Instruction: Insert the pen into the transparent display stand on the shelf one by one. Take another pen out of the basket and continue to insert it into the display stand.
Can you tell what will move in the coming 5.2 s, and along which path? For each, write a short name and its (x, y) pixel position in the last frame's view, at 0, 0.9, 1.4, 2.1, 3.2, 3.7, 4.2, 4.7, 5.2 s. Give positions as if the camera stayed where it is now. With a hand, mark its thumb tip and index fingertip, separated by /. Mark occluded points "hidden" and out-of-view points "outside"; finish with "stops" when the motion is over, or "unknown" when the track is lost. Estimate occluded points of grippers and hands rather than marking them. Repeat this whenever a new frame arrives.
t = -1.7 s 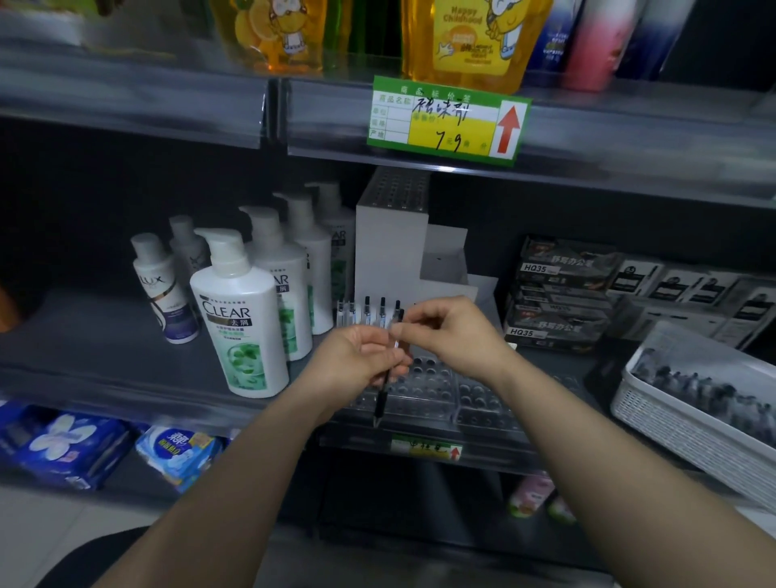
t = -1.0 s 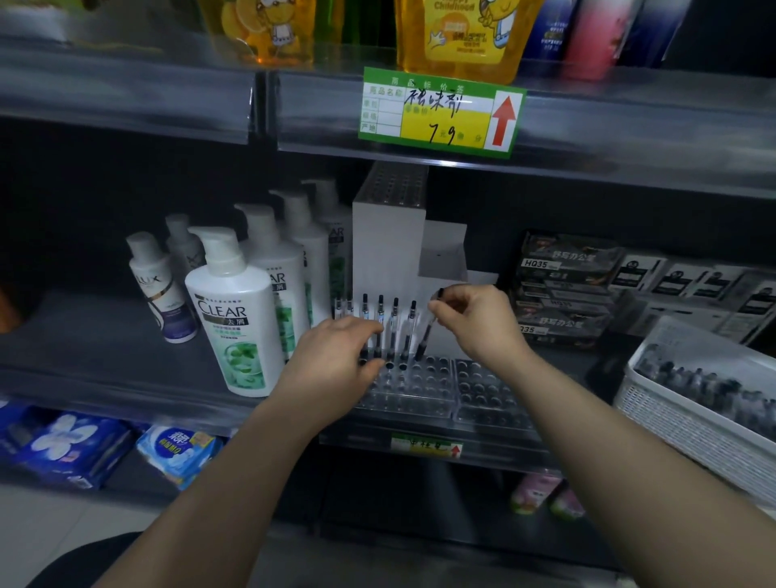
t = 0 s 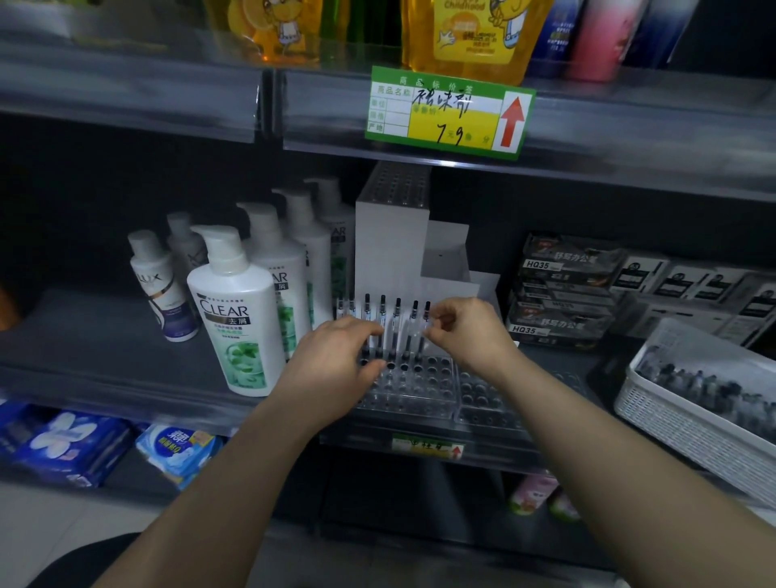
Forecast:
black gel pen: (423, 332) (444, 334) stops
white plastic basket of pens: (711, 406) (711, 406) (706, 422) (703, 431) (714, 432) (772, 428) outside stops
bunch of black gel pens: hidden hidden hidden (715, 399) (737, 377) (760, 343) (568, 370) (517, 352) (527, 389)
left hand: (388, 354)/(384, 316) (633, 349)/(624, 309) (766, 376)/(722, 367) (774, 421)/(678, 375) (775, 398)/(758, 385) outside (608, 360)/(599, 344) (548, 337)/(549, 336) (566, 378)/(568, 380)
right hand: (429, 325)/(431, 318) (742, 374)/(740, 347) outside outside outside outside (583, 446)/(583, 445) (535, 418)/(534, 418) (573, 334)/(566, 341)

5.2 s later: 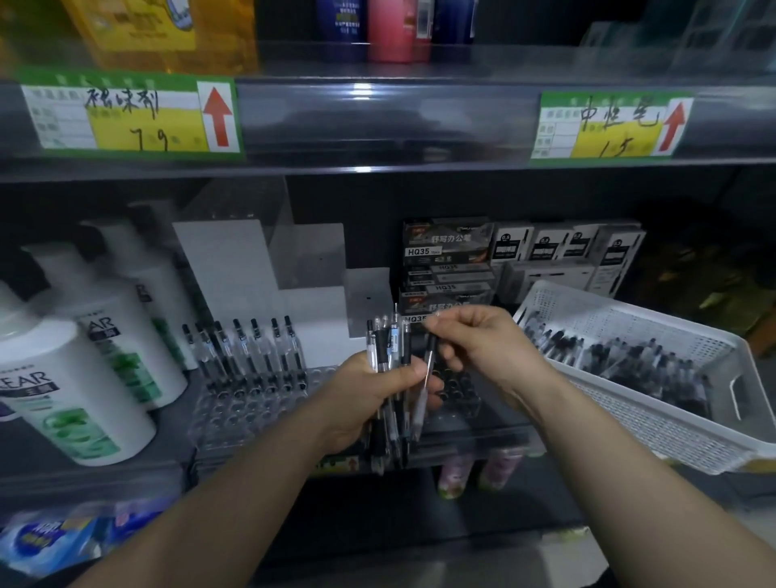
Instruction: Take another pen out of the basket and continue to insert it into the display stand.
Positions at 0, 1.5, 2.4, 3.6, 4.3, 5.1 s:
bunch of black gel pens: (392, 388) (402, 407) (390, 373) (419, 395) (389, 370) (425, 416)
left hand: (425, 368)/(432, 368) (458, 404)/(443, 399) (423, 347)/(424, 360) (461, 380)/(453, 387) (417, 333)/(426, 343) (466, 400)/(474, 391)
right hand: (427, 321)/(425, 329) (470, 297)/(465, 297) (436, 355)/(429, 352) (443, 341)/(443, 341) (449, 358)/(452, 349) (441, 353)/(430, 349)

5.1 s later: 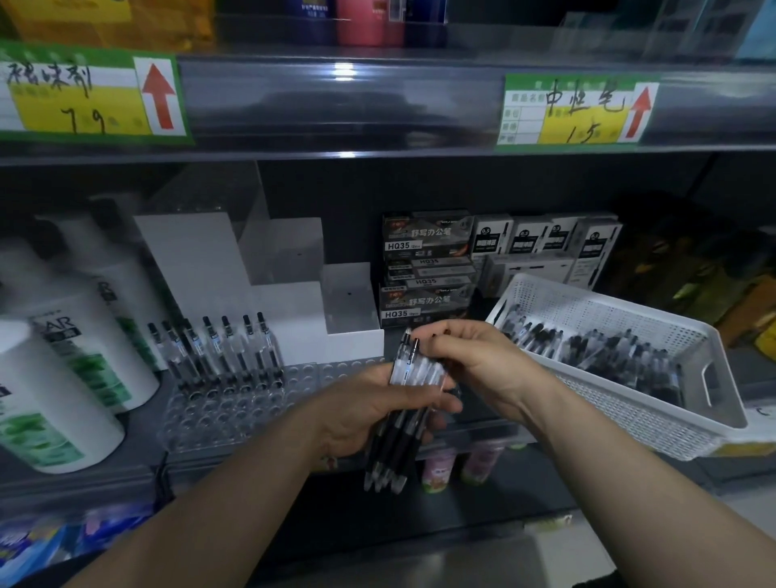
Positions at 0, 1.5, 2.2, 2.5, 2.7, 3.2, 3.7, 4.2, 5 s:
bunch of black gel pens: (401, 412) (383, 377) (405, 402) (407, 401) (407, 399) (409, 397) (408, 391) (379, 389) (215, 385)
black gel pen: hidden hidden hidden hidden hidden hidden hidden (410, 378) (308, 329)
left hand: (442, 395)/(451, 386) (411, 345)/(414, 344) (431, 382)/(444, 370) (428, 383)/(441, 372) (422, 387)/(438, 376) (425, 378)/(437, 368) (427, 375)/(447, 373) (412, 379)/(416, 362) (232, 347)/(218, 347)
right hand: (418, 348)/(407, 344) (424, 340)/(421, 343) (412, 355)/(403, 363) (414, 353)/(411, 364) (417, 352)/(414, 362) (413, 344)/(405, 354) (406, 336)/(408, 351) (401, 348)/(404, 351) (322, 311)/(318, 315)

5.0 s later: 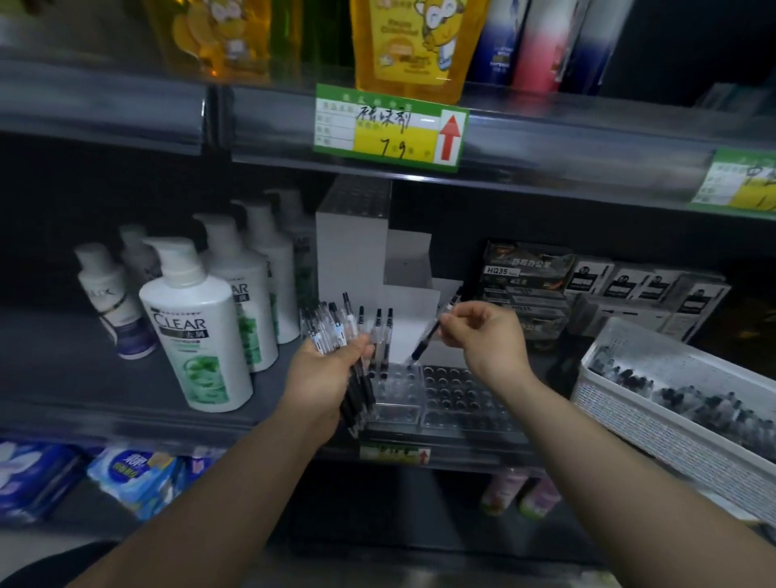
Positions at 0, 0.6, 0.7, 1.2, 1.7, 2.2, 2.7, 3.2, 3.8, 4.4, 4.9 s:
bunch of black gel pens: (343, 364) (327, 353) (325, 354) (348, 372) (343, 373) (338, 368) (337, 369) (341, 379) (256, 384) (248, 389) (250, 387)
black gel pen: (433, 330) (402, 337) (400, 338) (397, 339) (397, 339) (397, 339) (397, 339) hidden hidden hidden hidden
black gel pen: hidden hidden hidden hidden (436, 334) (423, 323) (412, 340) hidden hidden (408, 334) (408, 334)
black gel pen: hidden hidden hidden hidden hidden hidden hidden hidden (337, 323) (298, 343) (297, 344)
left hand: (368, 333)/(344, 332) (352, 320)/(333, 317) (351, 320)/(332, 317) (376, 348)/(362, 342) (364, 347)/(345, 343) (363, 341)/(348, 343) (359, 338)/(350, 341) (369, 358)/(365, 356) (278, 362)/(276, 360) (262, 356)/(244, 352) (267, 359)/(267, 373)
right hand: (444, 317)/(444, 320) (403, 333)/(410, 343) (400, 333)/(407, 343) (405, 321)/(406, 319) (448, 306)/(444, 304) (431, 290)/(426, 292) (414, 320)/(414, 316) (374, 316)/(373, 311) (350, 295)/(353, 293) (297, 317)/(299, 312) (304, 323)/(302, 315)

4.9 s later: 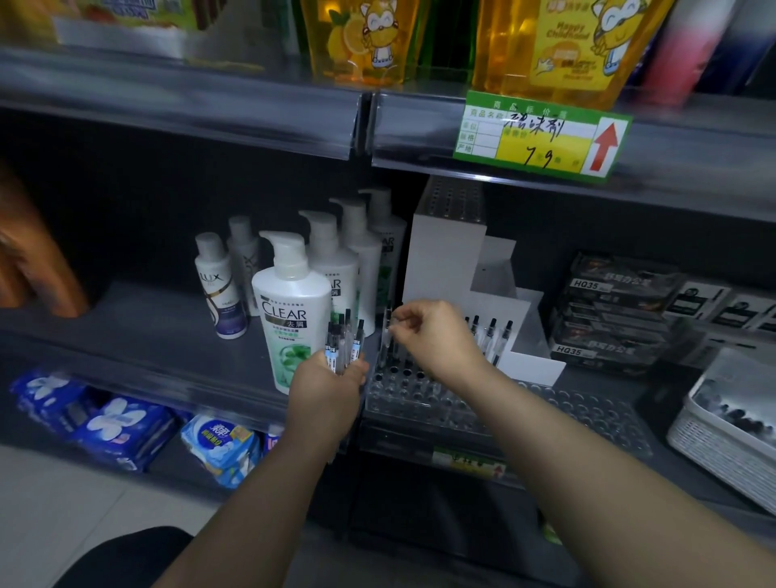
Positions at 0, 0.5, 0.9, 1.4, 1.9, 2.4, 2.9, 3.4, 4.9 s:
bunch of black gel pens: (342, 378) (367, 391) (337, 381) (341, 382) (347, 385) (374, 398) (350, 387) (349, 389) (367, 393)
black gel pen: hidden (388, 373) (425, 322) (405, 332) (398, 344) (398, 344) (398, 344) (398, 344) hidden
black gel pen: hidden hidden hidden hidden hidden (397, 384) (439, 328) (411, 344) hidden
left hand: (358, 354)/(358, 367) (391, 368)/(395, 367) (355, 345)/(360, 358) (355, 353)/(355, 353) (364, 354)/(367, 356) (403, 372)/(407, 369) (367, 353)/(363, 361) (365, 356)/(376, 367) (395, 367)/(404, 367)
right hand: (394, 323)/(392, 314) (392, 340)/(394, 343) (441, 293)/(442, 298) (410, 305)/(414, 312) (405, 324)/(410, 331) (403, 335)/(405, 341) (455, 299)/(455, 309) (415, 328)/(421, 343) (432, 326)/(434, 333)

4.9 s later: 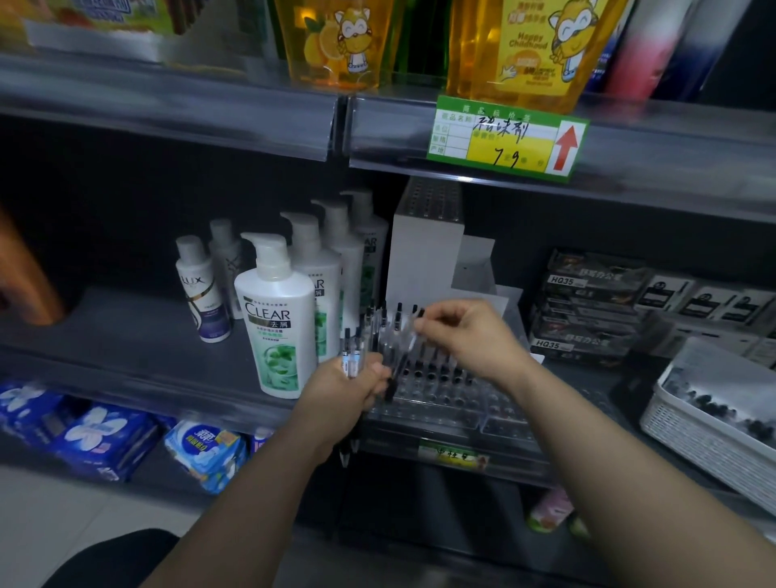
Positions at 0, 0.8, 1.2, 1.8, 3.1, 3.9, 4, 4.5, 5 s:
bunch of black gel pens: (350, 390) (347, 388) (366, 395) (355, 386) hidden hidden hidden hidden hidden
black gel pen: hidden hidden (388, 370) (442, 335) hidden hidden hidden hidden hidden
black gel pen: hidden hidden hidden hidden (422, 377) (439, 350) (438, 351) hidden hidden
black gel pen: hidden hidden hidden hidden (393, 396) (380, 371) (382, 370) (406, 378) (474, 338)
left hand: (377, 364)/(386, 364) (366, 354)/(376, 354) (395, 367)/(405, 373) (371, 356)/(368, 371) (414, 376)/(425, 374) (384, 356)/(400, 362) (383, 363)/(392, 356) (417, 370)/(409, 363) (425, 372)/(417, 326)
right hand: (412, 323)/(414, 330) (410, 325)/(420, 345) (405, 342)/(405, 339) (456, 311)/(457, 324) (429, 347)/(432, 356) (445, 327)/(451, 347) (443, 326)/(452, 348) (428, 346)/(429, 343) (484, 311)/(484, 322)

